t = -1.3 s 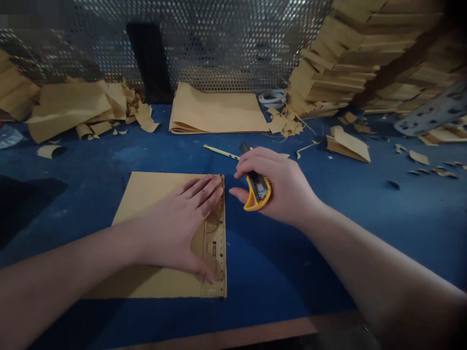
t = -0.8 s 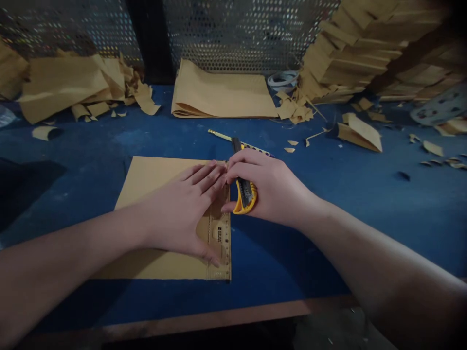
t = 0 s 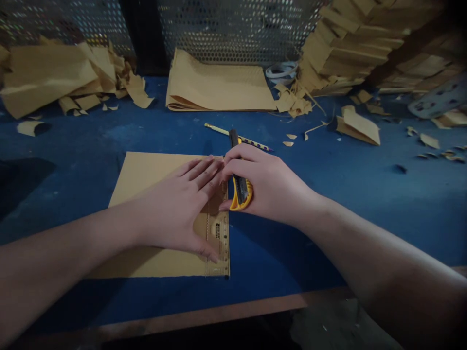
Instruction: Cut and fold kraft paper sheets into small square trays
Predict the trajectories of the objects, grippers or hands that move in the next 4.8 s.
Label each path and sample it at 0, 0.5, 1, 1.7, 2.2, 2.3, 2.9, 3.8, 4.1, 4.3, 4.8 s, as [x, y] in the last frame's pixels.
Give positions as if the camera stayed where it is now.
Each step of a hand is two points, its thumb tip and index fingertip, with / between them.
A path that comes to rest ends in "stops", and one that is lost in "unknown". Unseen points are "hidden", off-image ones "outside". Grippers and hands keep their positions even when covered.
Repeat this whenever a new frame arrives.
yellow utility knife: [239, 175] [326, 129] [279, 159] [257, 185] [234, 203] [234, 204] [232, 221] [238, 272] [246, 315] [249, 322] [261, 291]
left hand: [215, 252]/[230, 169] [215, 256]/[228, 167] [216, 259]/[229, 166] [219, 262]/[227, 167] [223, 268]/[240, 174] [223, 269]/[241, 176] [217, 263]/[228, 168] [217, 255]/[225, 169] [217, 253]/[224, 170] [215, 253]/[224, 170] [218, 264]/[224, 170]
right hand: [223, 203]/[226, 185] [270, 137]/[283, 127] [259, 160]/[268, 142] [247, 182]/[242, 174] [228, 190]/[229, 195] [228, 192]/[227, 196] [228, 209]/[226, 211] [230, 256]/[233, 271] [241, 299]/[240, 316] [241, 307]/[237, 319] [254, 273]/[244, 273]

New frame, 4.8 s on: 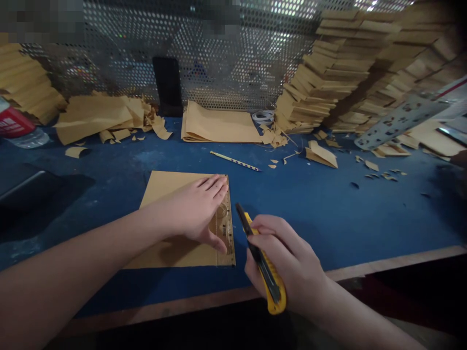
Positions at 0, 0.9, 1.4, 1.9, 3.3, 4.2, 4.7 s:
kraft paper sheet: [182, 219] [182, 219] [182, 219] [182, 219] [184, 220] [187, 230] [187, 228]
clear plastic ruler: [224, 220] [224, 220] [224, 219] [224, 219] [211, 214] [200, 196] [200, 193]
yellow utility knife: [261, 261] [245, 261] [246, 277] [250, 295] [269, 205] [267, 213] [267, 213]
left hand: [228, 254]/[228, 185] [224, 242]/[230, 184] [229, 251]/[229, 184] [229, 252]/[229, 185] [216, 190]/[205, 165] [207, 186]/[212, 163] [208, 185]/[213, 164]
right hand: [256, 252]/[249, 248] [243, 250]/[236, 252] [241, 268]/[239, 276] [248, 290]/[240, 288] [288, 205]/[267, 195] [231, 171]/[233, 164] [228, 172]/[232, 163]

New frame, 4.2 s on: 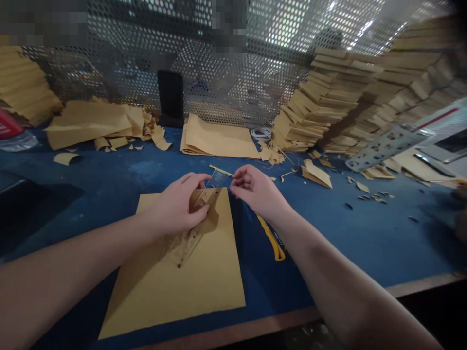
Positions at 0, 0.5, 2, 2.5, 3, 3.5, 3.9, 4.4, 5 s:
thin kraft paper strip: hidden hidden hidden hidden [230, 201] [232, 207] [233, 212] [235, 224] [235, 222]
right hand: [232, 189]/[233, 181] [229, 190]/[233, 180] [229, 197]/[234, 182] [230, 198]/[231, 184] [231, 214]/[230, 193] [231, 218]/[226, 200] [234, 218]/[228, 199] [236, 238]/[220, 210] [238, 258]/[213, 213]

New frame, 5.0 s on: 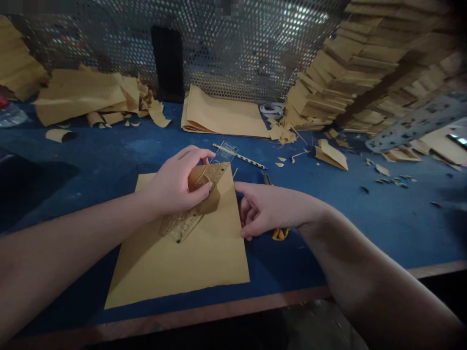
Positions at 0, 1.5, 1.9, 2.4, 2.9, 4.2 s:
thin kraft paper strip: [239, 202] [237, 198] [237, 196] [238, 187] hidden hidden
left hand: [209, 183]/[216, 158] [204, 175]/[209, 149] stops
right hand: [241, 238]/[215, 193] [239, 220]/[223, 191] [238, 222]/[220, 193] [246, 217]/[235, 194] [245, 226]/[224, 197] [251, 224]/[233, 201]

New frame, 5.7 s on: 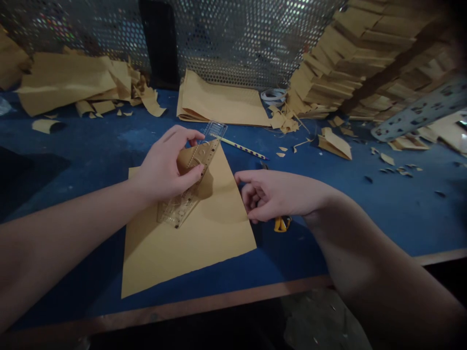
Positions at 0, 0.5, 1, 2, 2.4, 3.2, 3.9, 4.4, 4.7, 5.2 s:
kraft paper sheet: [184, 214] [184, 215] [178, 213] [140, 202] [149, 198] [165, 190] [186, 192] [175, 211] stops
clear plastic ruler: [193, 173] [192, 173] [188, 174] [158, 171] [160, 161] [147, 143] [142, 136] [128, 146] [129, 147] [100, 157]
left hand: [201, 166]/[205, 140] [200, 165]/[205, 139] [199, 164]/[203, 141] [177, 157]/[186, 140] [177, 152]/[182, 135] [166, 132]/[174, 116] [148, 113]/[155, 110] [146, 105]/[154, 99] [143, 114]/[151, 106] [134, 137]/[149, 120]
right hand: [250, 221]/[221, 194] [249, 220]/[225, 196] [248, 178]/[249, 175] [268, 113]/[266, 115] [281, 105]/[289, 97] [212, 191]/[210, 157] [236, 160]/[224, 153] [236, 152]/[227, 143] [223, 169]/[222, 154] [212, 195]/[215, 162]

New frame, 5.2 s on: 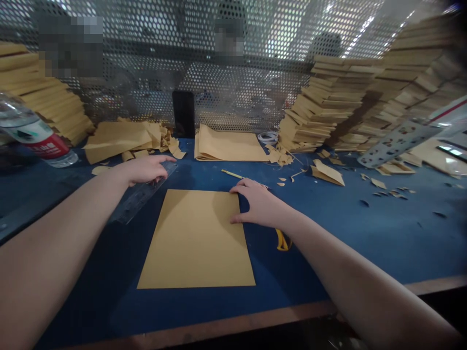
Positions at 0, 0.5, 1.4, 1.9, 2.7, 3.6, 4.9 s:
left hand: [167, 176]/[176, 162] [199, 211]/[209, 184] [176, 206]/[190, 209] [187, 239]/[198, 229] [184, 254]/[195, 232] [183, 243]/[184, 219] [182, 245]/[174, 214]
right hand: [229, 221]/[229, 193] [229, 220]/[228, 196] [236, 217]/[220, 222] [224, 253]/[212, 249] [220, 263]/[201, 260] stops

